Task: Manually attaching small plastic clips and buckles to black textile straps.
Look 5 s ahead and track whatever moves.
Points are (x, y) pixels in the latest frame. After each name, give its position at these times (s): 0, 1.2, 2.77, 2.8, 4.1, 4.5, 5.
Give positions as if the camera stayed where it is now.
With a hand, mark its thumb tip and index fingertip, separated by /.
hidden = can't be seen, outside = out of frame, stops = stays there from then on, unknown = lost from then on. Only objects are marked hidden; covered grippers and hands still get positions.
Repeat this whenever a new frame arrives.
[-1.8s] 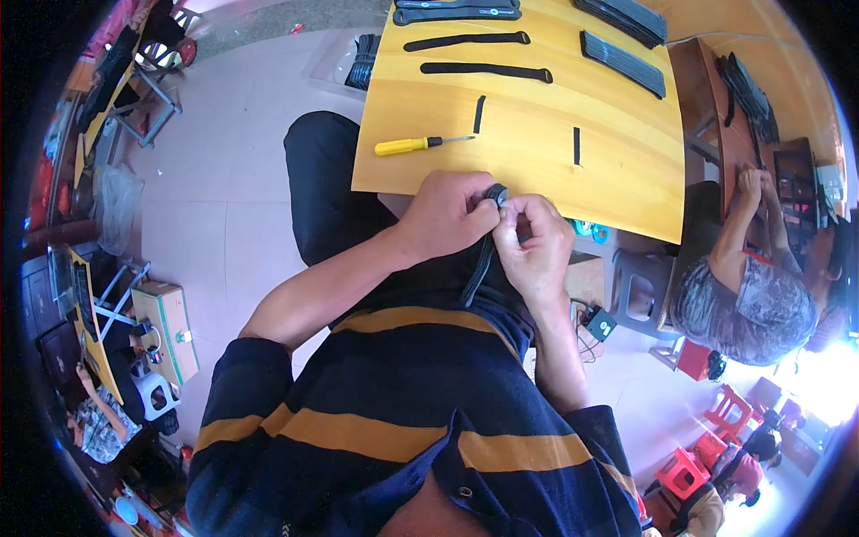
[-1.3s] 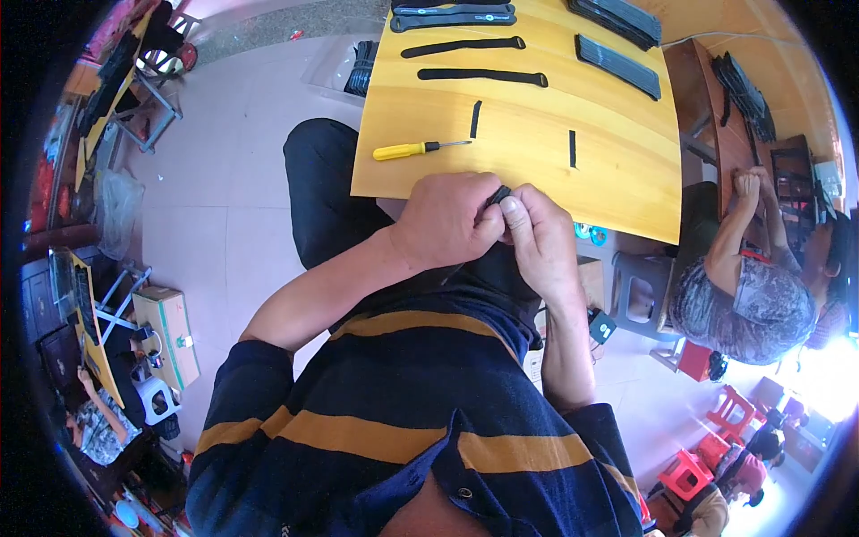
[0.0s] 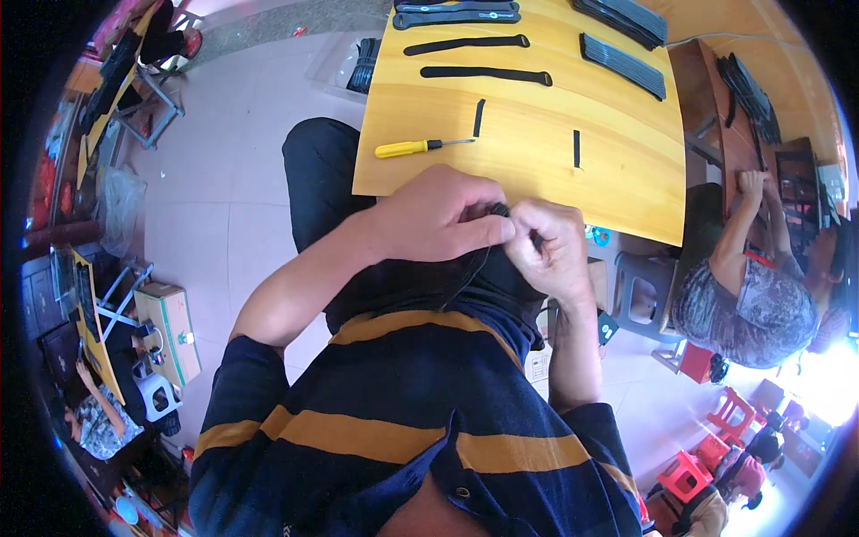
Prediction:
stack of grey-faced hook-and-loop straps: (489, 246) (244, 106) (346, 171) (347, 173) (487, 212) stops
black strap with buckle: hidden (689, 162) (645, 112) stops
left hand: (499, 226)/(485, 218) (155, 142)/(175, 118) (240, 140)/(268, 137) (241, 142)/(268, 139) (482, 225)/(490, 211) (481, 225)/(485, 206) (479, 226)/(482, 208)
right hand: (505, 226)/(522, 237) (718, 195)/(711, 198) (621, 125)/(637, 115) (622, 122)/(637, 113) (501, 223)/(502, 216) stops

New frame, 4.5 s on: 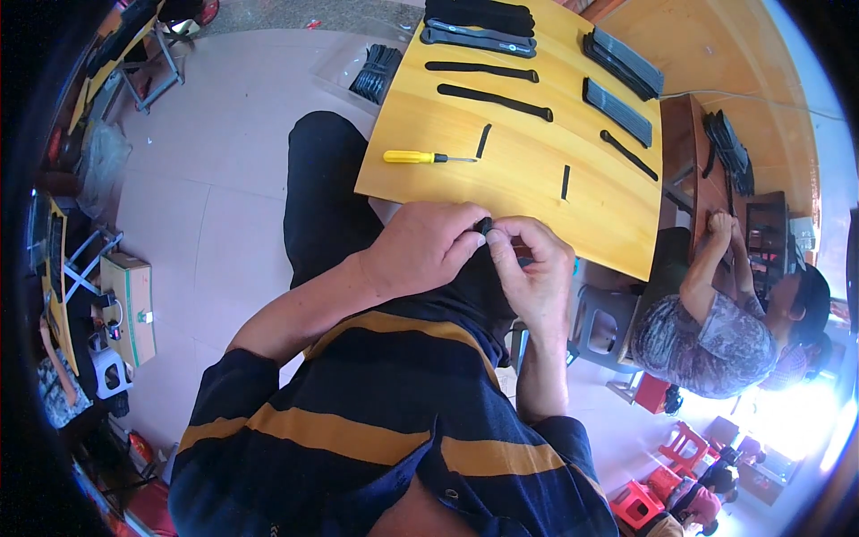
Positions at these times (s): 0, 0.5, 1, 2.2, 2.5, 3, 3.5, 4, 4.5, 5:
stack of grey-faced hook-and-loop straps: (483, 228) (481, 230) (477, 228) (475, 234) (475, 233) (471, 248) (472, 234) (473, 252) (479, 235) (472, 257)
left hand: (477, 236)/(483, 218) (474, 237)/(478, 221) (471, 233)/(472, 226) (469, 236)/(472, 228) (470, 233)/(462, 239) (470, 223)/(467, 225) (469, 227)/(473, 220) (471, 232)/(478, 230) (479, 228)/(488, 221) (468, 238)/(477, 241)
right hand: (494, 234)/(498, 232) (490, 235)/(495, 233) (488, 232)/(491, 231) (484, 236)/(490, 241) (483, 237)/(489, 244) (480, 229)/(483, 241) (477, 226)/(479, 240) (481, 235)/(484, 251) (485, 222)/(473, 241) (482, 236)/(481, 265)

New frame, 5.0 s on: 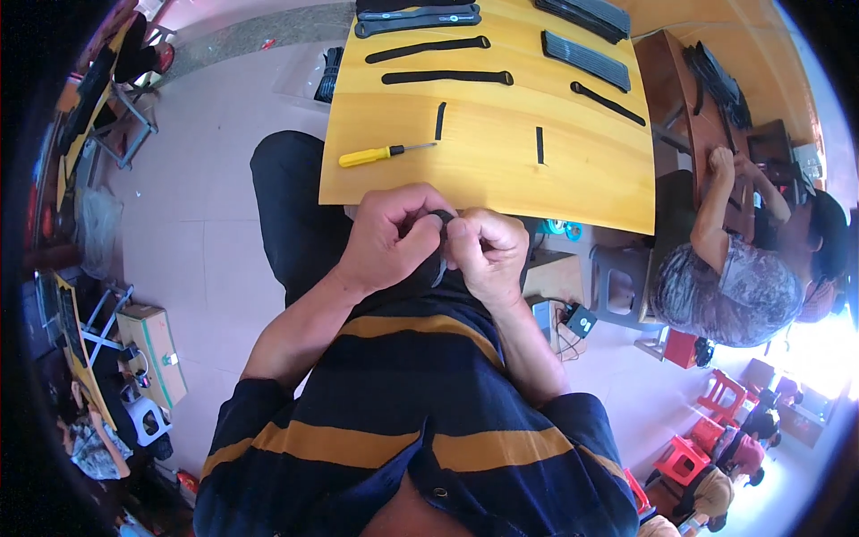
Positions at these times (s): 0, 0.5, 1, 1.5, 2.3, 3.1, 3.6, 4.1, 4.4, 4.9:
stack of grey-faced hook-and-loop straps: (443, 244) (452, 250) (357, 170) (168, 158) (217, 177) (437, 205) (455, 177) (469, 166) (461, 172) (456, 174)
black strap with buckle: hidden hidden (589, 191) (630, 189) (596, 121) (586, 114) stops
yellow-handled screwdriver: (383, 153) (383, 153) (383, 153) (383, 153) (383, 153) (383, 153) (383, 153) (381, 151) (401, 171) (435, 184)
left hand: (435, 226)/(445, 227) (455, 223)/(455, 226) (201, 157)/(230, 144) (128, 210)/(135, 217) (149, 203)/(159, 191) (424, 185)/(426, 197) (406, 162)/(407, 157) (374, 161)/(368, 151) (381, 195)/(386, 176) (418, 205)/(430, 186)
right hand: (449, 220)/(455, 251) (473, 217)/(471, 255) (702, 211)/(685, 237) (701, 185)/(686, 197) (637, 150)/(630, 166) (437, 216)/(442, 188) (473, 184)/(468, 176) (481, 172)/(477, 163) (472, 177)/(471, 168) (470, 177)/(467, 167)

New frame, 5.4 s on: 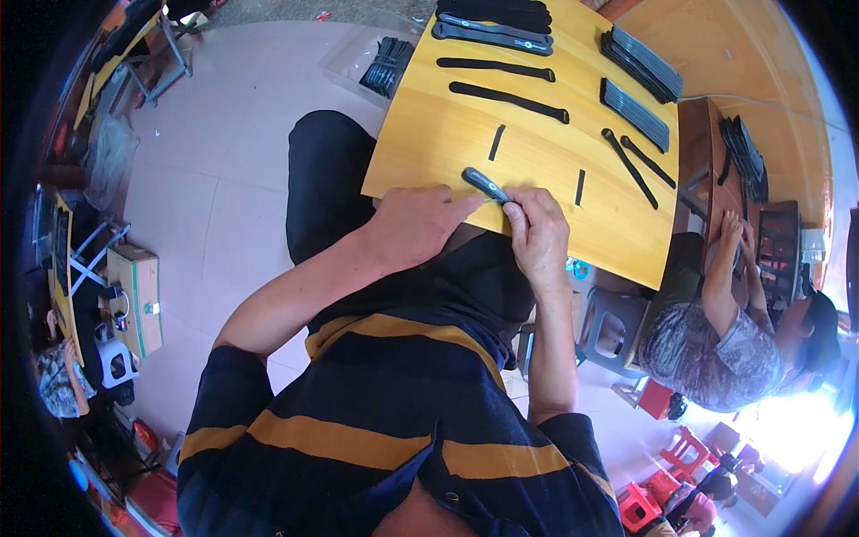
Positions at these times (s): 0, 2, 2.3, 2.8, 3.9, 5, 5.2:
stack of grey-faced hook-and-loop straps: (501, 197) (502, 197) (501, 198) (500, 199) (504, 218) (483, 243) (481, 246)
yellow-handled screwdriver: (483, 201) (482, 200) (484, 203) (475, 187) (449, 160) (432, 162) (432, 162)
left hand: (454, 216)/(476, 196) (459, 217)/(478, 197) (462, 213)/(480, 199) (451, 198)/(470, 187) (441, 173)/(457, 148) (484, 236)/(466, 226) (483, 237)/(464, 226)
right hand: (510, 206)/(512, 196) (505, 210)/(510, 195) (504, 212)/(509, 193) (505, 215)/(506, 196) (511, 231)/(513, 212) (501, 223)/(504, 214) (498, 223)/(500, 214)

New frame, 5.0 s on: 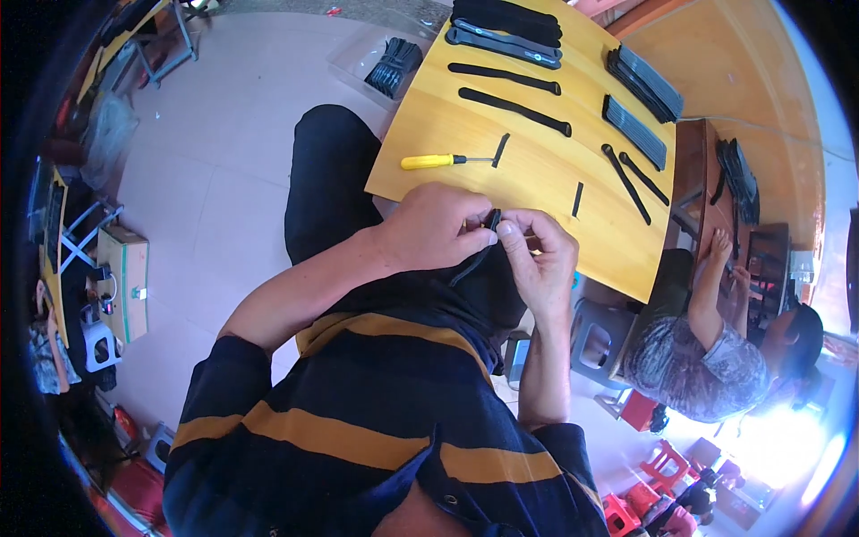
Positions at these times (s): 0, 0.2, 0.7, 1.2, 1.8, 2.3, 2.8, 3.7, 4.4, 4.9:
stack of grey-faced hook-and-loop straps: (485, 246) (483, 248) (480, 252) (482, 248) (488, 231) (489, 229) (492, 227) (488, 219) (475, 231) (471, 241)
left hand: (487, 239)/(469, 228) (485, 239)/(467, 228) (482, 240)/(467, 231) (479, 240)/(468, 232) (481, 238)/(472, 226) (479, 236)/(474, 225) (486, 234)/(479, 226) (486, 217)/(474, 220) (487, 210)/(474, 209) (488, 202)/(472, 205)
right hand: (504, 226)/(506, 218) (501, 227)/(503, 218) (498, 233)/(500, 225) (500, 234)/(500, 228) (501, 231)/(503, 230) (501, 231)/(505, 231) (505, 231)/(512, 234) (501, 218)/(504, 224) (503, 206)/(497, 217) (504, 195)/(499, 210)

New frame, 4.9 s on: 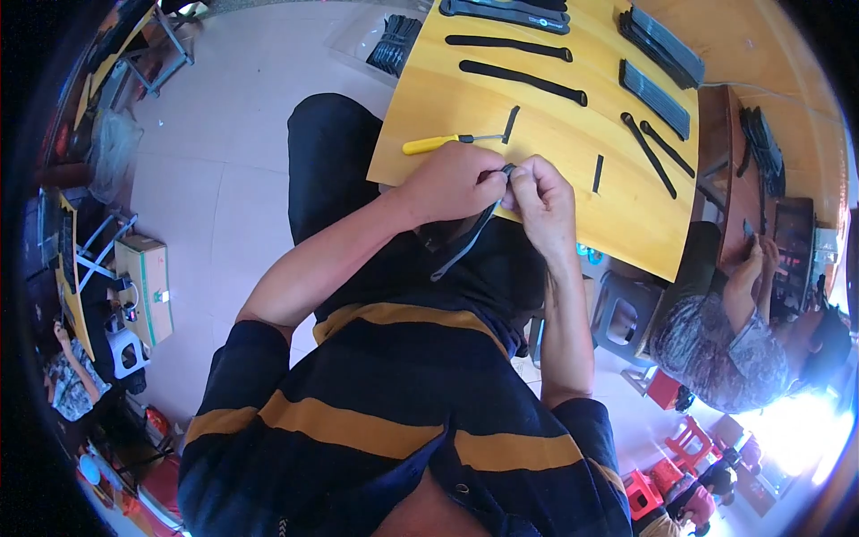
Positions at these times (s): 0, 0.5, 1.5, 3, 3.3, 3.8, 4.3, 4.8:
stack of grey-faced hook-and-loop straps: (483, 222) (489, 218) (524, 190) (513, 192) (511, 192) (494, 232) (498, 235) (235, 42)
left hand: (499, 180)/(482, 183) (507, 181)/(493, 188) (516, 198)/(505, 190) (509, 192)/(494, 193) (508, 192)/(495, 196) (509, 198)/(497, 204) (523, 204)/(498, 213) (184, 77)/(192, 86)
right hand: (515, 170)/(511, 187) (534, 173)/(523, 188) (530, 194)/(521, 210) (523, 200)/(527, 205) (514, 189)/(514, 203) (524, 196)/(524, 216) (533, 200)/(522, 225) (748, 314)/(743, 312)

